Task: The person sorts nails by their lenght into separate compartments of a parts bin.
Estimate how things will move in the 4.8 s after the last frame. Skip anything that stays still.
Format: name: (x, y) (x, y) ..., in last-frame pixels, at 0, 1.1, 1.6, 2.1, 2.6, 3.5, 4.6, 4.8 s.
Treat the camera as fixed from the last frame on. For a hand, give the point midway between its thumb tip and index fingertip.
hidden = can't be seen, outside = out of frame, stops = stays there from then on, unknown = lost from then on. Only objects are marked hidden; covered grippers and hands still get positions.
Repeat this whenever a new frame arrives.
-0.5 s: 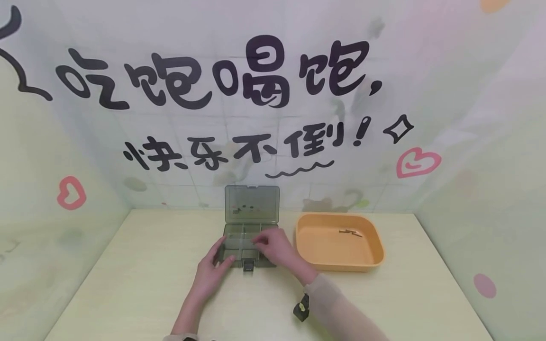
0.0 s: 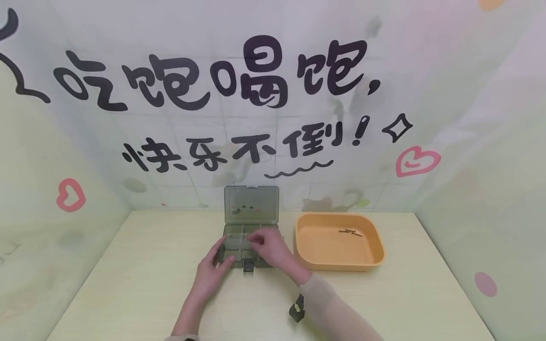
right hand: (242, 243) (274, 231) (298, 225) (338, 219) (342, 224) (336, 232) (333, 231) (331, 230)

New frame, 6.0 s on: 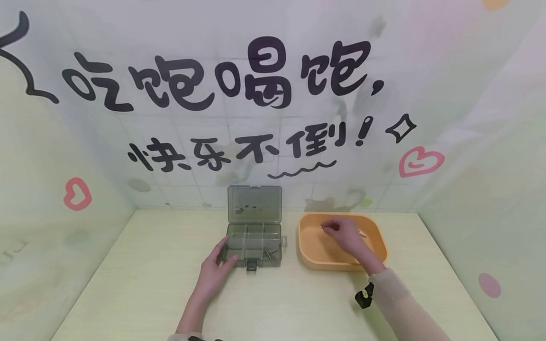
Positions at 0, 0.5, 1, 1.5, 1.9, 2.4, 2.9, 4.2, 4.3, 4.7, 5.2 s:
small dark nail: (322, 227) (302, 230) (279, 234) (265, 239) (255, 243) (254, 241) hidden hidden hidden hidden hidden
right hand: (314, 227) (295, 231) (272, 234) (258, 240) (247, 242) (247, 241) (254, 238) (331, 230) (334, 230) (343, 231) (344, 231)

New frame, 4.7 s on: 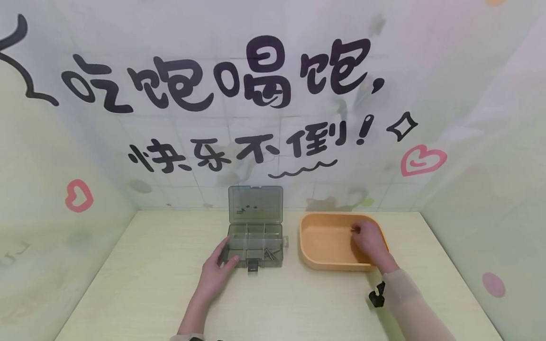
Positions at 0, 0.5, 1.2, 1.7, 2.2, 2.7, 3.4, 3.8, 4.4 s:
small dark nail: (353, 230) (353, 230) (352, 229) (348, 231) (340, 232) (333, 230) (317, 225) (301, 224) (275, 231)
right hand: (345, 231) (345, 230) (346, 231) (342, 233) (333, 233) (327, 232) (309, 226) (294, 225) (267, 231)

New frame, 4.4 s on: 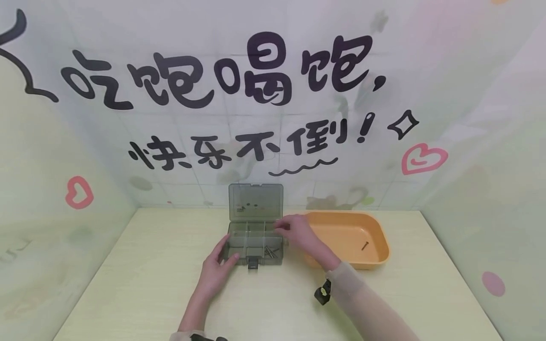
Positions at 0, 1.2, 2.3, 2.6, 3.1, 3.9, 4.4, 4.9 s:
small dark nail: (275, 229) (254, 250) stops
right hand: (267, 229) (251, 237) (301, 232) (320, 236) (338, 236) (348, 240) stops

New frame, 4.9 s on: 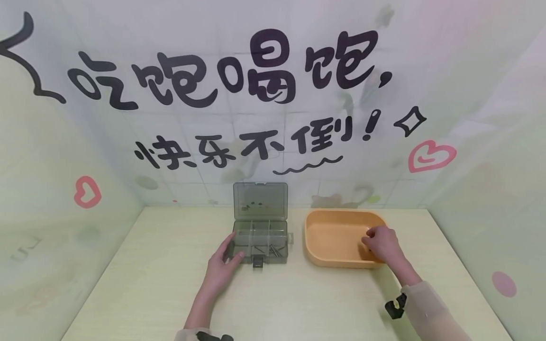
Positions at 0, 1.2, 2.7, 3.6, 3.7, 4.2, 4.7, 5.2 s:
small dark nail: (368, 248) (363, 247) (349, 245) (349, 243) (348, 243) (346, 239) (343, 234) (337, 232)
right hand: (358, 238) (352, 234) (339, 245) (339, 242) (339, 242) (337, 239) (335, 234) (330, 232)

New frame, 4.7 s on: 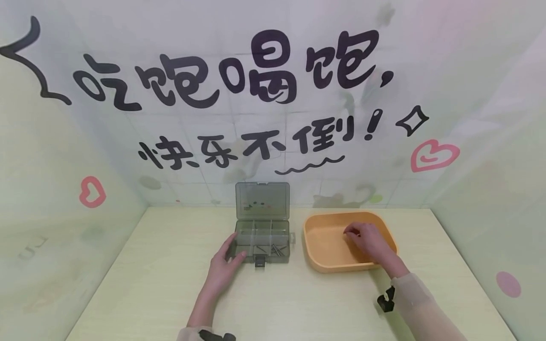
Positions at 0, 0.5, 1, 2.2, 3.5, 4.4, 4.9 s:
small dark nail: (345, 234) (339, 232) (328, 229) (273, 234) (264, 236) hidden hidden
right hand: (337, 234) (332, 232) (320, 231) (265, 235) (257, 234) (285, 208) (284, 203)

